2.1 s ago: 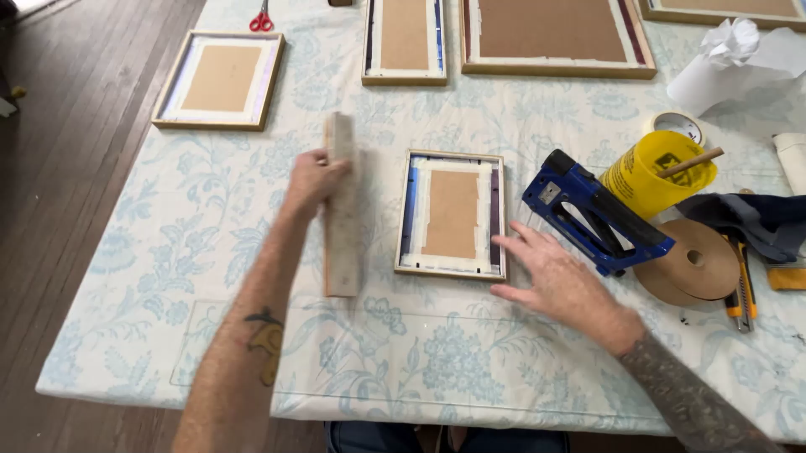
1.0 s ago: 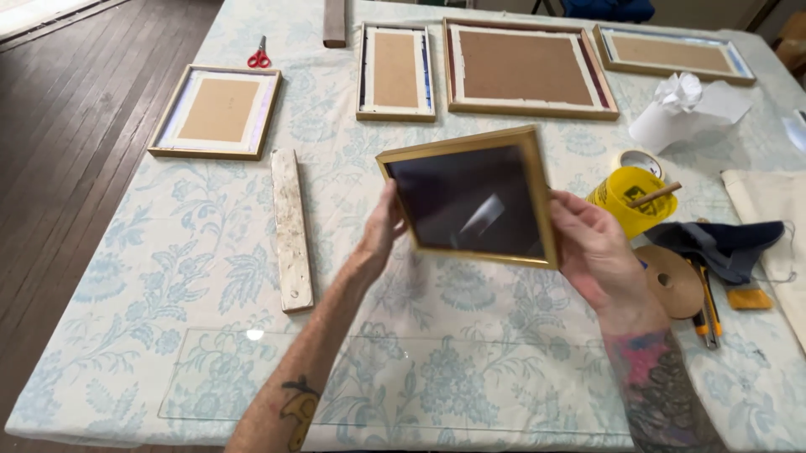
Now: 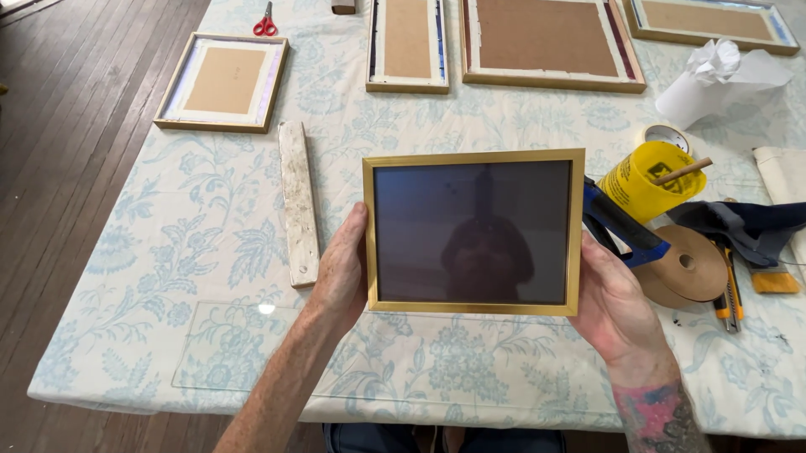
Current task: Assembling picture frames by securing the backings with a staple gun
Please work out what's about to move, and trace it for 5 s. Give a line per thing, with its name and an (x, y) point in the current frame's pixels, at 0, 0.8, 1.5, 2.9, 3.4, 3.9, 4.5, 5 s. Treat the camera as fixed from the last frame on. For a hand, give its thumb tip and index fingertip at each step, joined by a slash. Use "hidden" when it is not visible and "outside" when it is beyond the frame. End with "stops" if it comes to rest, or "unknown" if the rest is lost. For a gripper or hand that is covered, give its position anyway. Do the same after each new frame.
wooden strip with white side: (298, 204) (298, 204) (311, 197) (503, 241) (533, 249) (571, 270) (554, 270) (523, 245)
small gold frame with blue-edged backing: (474, 233) (128, 192) (120, 227) (147, 218) stops
small gold frame with lilac-edged backing: (224, 82) (224, 82) (224, 82) (251, 93) (323, 140) (386, 190) (419, 201) (443, 209)
left hand: (361, 204)/(394, 200) (79, 251)/(74, 238) (131, 278)/(144, 260) (324, 117)/(324, 117) (393, 179)/(395, 181) (431, 210)/(423, 197) (363, 192)/(363, 172) (382, 203)/(392, 184)
right hand: (584, 236)/(559, 223) (448, 254)/(433, 261) (289, 226)/(306, 167) (518, 286)/(518, 215) (548, 286)/(549, 223) (580, 299)/(580, 231) (565, 297)/(558, 243) (535, 269)/(528, 222)

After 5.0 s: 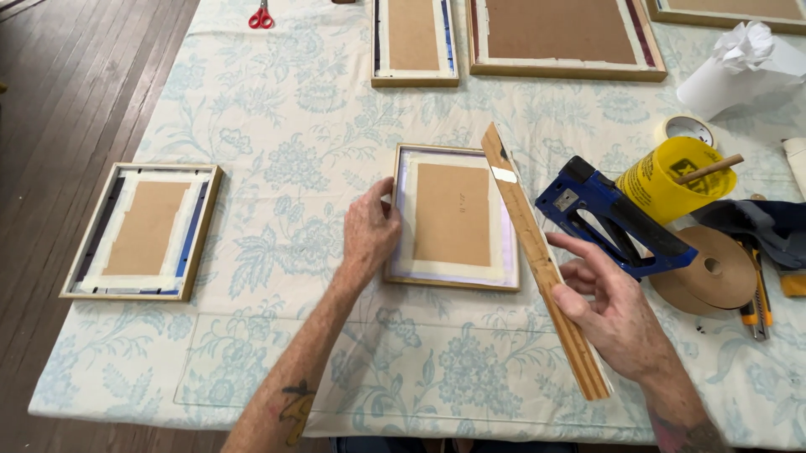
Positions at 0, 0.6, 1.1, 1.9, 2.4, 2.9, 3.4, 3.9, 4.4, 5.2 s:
wooden strip with white side: (543, 260) (555, 277) (420, 205) (356, 220) (368, 217) (370, 219) stops
blue staple gun: (611, 221) (611, 221) (611, 221) (611, 221) (609, 217) (591, 174) (472, 170) (465, 173) stops
left hand: (389, 210)/(399, 189) (431, 159)/(450, 146) (444, 202)/(407, 165) (362, 212)/(346, 189) (378, 212)/(359, 179) (386, 206)/(359, 178) (396, 198)/(359, 181) stops
right hand: (557, 289)/(548, 234) (573, 298)/(558, 252) (422, 249)/(435, 191) (496, 290)/(499, 245) (586, 223)/(609, 173) (561, 188)/(572, 169) (438, 180)/(446, 166) (431, 184)/(439, 169) stops

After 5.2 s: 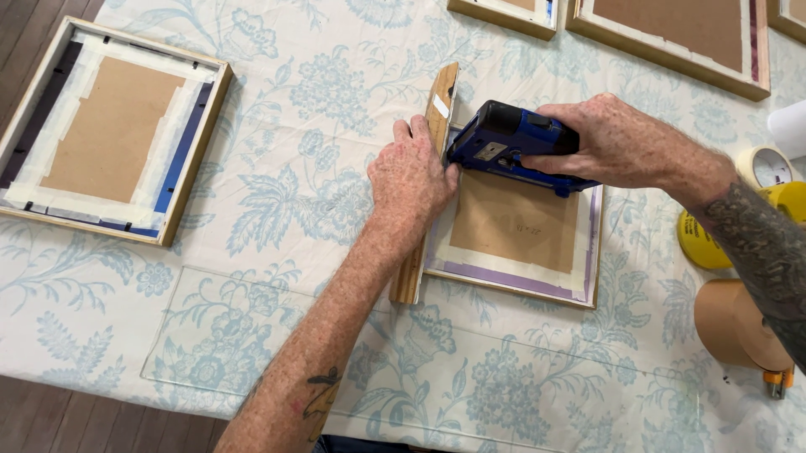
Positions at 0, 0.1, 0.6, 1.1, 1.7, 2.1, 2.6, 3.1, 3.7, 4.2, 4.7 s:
blue staple gun: (521, 148) (520, 149) (520, 151) (519, 149) (518, 151) (517, 150) (515, 149) (548, 179) (534, 232) (511, 238) (501, 237)
left hand: (455, 166)/(420, 134) (455, 167)/(421, 134) (455, 170)/(420, 133) (455, 171)/(423, 133) (455, 171)/(424, 131) (452, 170)/(425, 138) (453, 172)/(422, 133) (456, 172)/(416, 140) (435, 212)/(415, 165) (444, 196)/(410, 155) (434, 202)/(413, 150)
right hand: (530, 167)/(534, 150) (531, 169)/(536, 152) (530, 170)/(533, 153) (521, 172)/(528, 173) (520, 171)/(541, 180) (514, 175)/(548, 181) (511, 168)/(547, 176) (559, 202)/(567, 188) (538, 257)/(561, 245) (514, 263)/(557, 258) (505, 261)/(550, 254)

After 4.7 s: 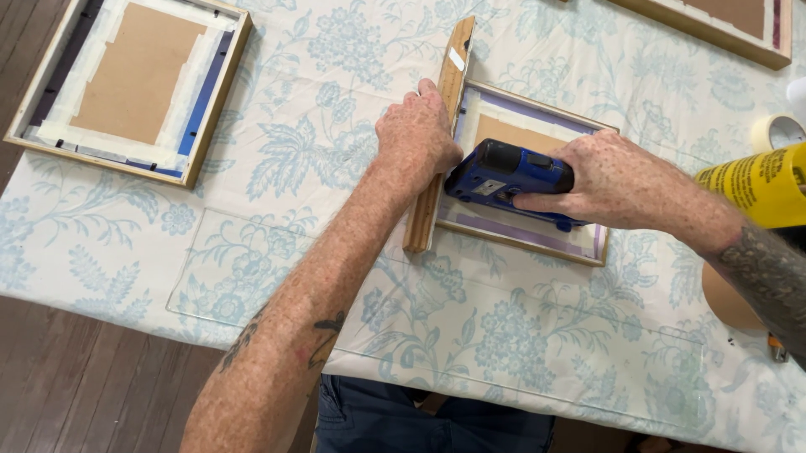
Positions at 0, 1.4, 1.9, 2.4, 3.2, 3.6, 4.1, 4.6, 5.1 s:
wooden strip with white side: (441, 135) (444, 137) (437, 136) (436, 133) (444, 134) (425, 98) (404, 267) (418, 178) (455, 191)
small gold frame with lilac-edged backing: (526, 172) (526, 172) (526, 172) (526, 172) (526, 172) (526, 172) (520, 175) (559, 132) (535, 135)
blue staple gun: (516, 184) (687, 197) (746, 233) (747, 229) (772, 229) (777, 226) outside stops
left hand: (449, 157)/(429, 105) (457, 162)/(430, 125) (447, 178)/(424, 127) (465, 105)/(435, 85) (489, 92)/(438, 72) (437, 70)/(427, 74) (406, 200)/(440, 214) (425, 126)/(418, 126) (470, 146)/(451, 153)
right hand: (519, 206)/(564, 200) (675, 221)/(674, 213) (703, 218)/(731, 225) (699, 216)/(725, 198) (737, 198)/(764, 173) (724, 194)/(780, 142) (550, 111)/(557, 117) (591, 184)/(608, 146) (599, 141)/(643, 110)

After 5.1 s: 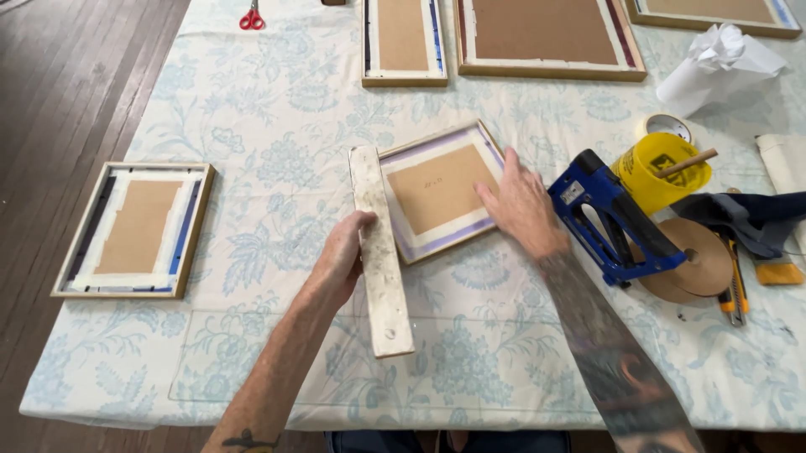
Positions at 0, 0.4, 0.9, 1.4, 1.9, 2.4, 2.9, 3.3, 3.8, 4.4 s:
wooden strip with white side: (380, 252) (346, 215) (365, 211) (364, 213) (364, 214) (370, 215) stops
small gold frame with lilac-edged backing: (438, 191) (447, 212) stops
blue staple gun: (609, 219) (609, 219) (582, 194) (420, 152) (409, 151) (396, 156) (396, 155) (398, 155) (420, 154) (408, 155)
left hand: (375, 216)/(374, 223) (349, 189)/(352, 195) (376, 190)/(358, 184) (383, 189)/(354, 179) (383, 188)/(354, 179) (387, 190)/(356, 175) (387, 191)/(359, 174) (387, 190)/(360, 174) (384, 195)/(357, 175) (386, 196)/(364, 179)
right hand: (476, 185)/(506, 152) (539, 225)/(556, 171) (591, 198)/(586, 171) (424, 165)/(419, 148) (412, 165)/(418, 153) (418, 167)/(409, 149) (417, 166)/(413, 152) (416, 165)/(414, 151) (416, 178)/(439, 180) (414, 181)/(446, 180)

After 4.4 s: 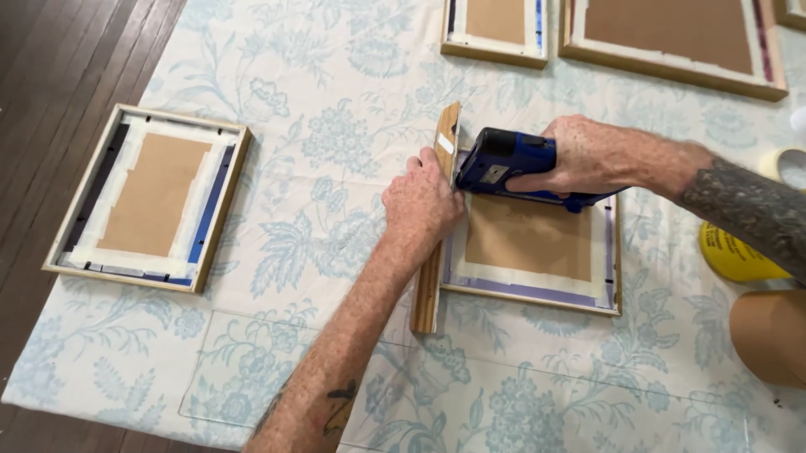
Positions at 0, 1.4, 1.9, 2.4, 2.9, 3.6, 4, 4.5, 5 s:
blue staple gun: (526, 167) (530, 259) (520, 258) (518, 257) stops
left hand: (457, 195)/(431, 170) (458, 216)/(421, 180) (452, 214)/(427, 178) (463, 215)/(426, 175) (450, 214)/(429, 175) stops
right hand: (510, 193)/(553, 199) (511, 278)/(548, 263) (511, 282)/(558, 274) (508, 281)/(564, 270) (508, 278)/(542, 267) (511, 276)/(545, 262) (510, 277)/(550, 265) (510, 278)/(541, 264) (508, 278)/(540, 264)

